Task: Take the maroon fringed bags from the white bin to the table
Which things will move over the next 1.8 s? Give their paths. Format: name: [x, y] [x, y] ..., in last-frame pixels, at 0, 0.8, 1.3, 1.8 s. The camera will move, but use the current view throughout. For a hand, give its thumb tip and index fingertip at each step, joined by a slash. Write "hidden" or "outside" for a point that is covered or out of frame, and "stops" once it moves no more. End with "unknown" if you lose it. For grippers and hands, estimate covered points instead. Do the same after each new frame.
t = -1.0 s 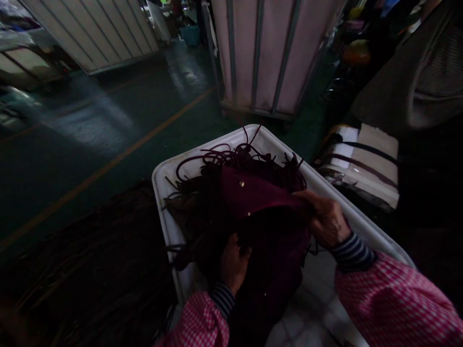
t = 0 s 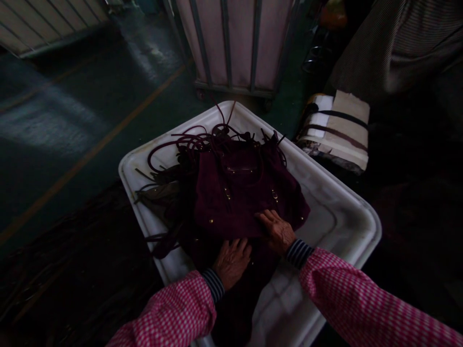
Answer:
left hand: [246, 265]/[249, 251] [252, 185]/[251, 179] [193, 234]/[183, 228] [210, 249]/[208, 243]
right hand: [264, 234]/[255, 216] [279, 203]/[277, 185] unknown

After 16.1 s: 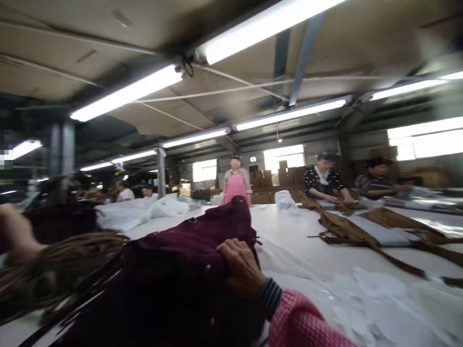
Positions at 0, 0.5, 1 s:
stack of maroon fringed bags: [174, 275] [223, 232] [212, 266]
right hand: [239, 266]/[232, 252] [225, 260]/[228, 251] [240, 264]/[236, 248]

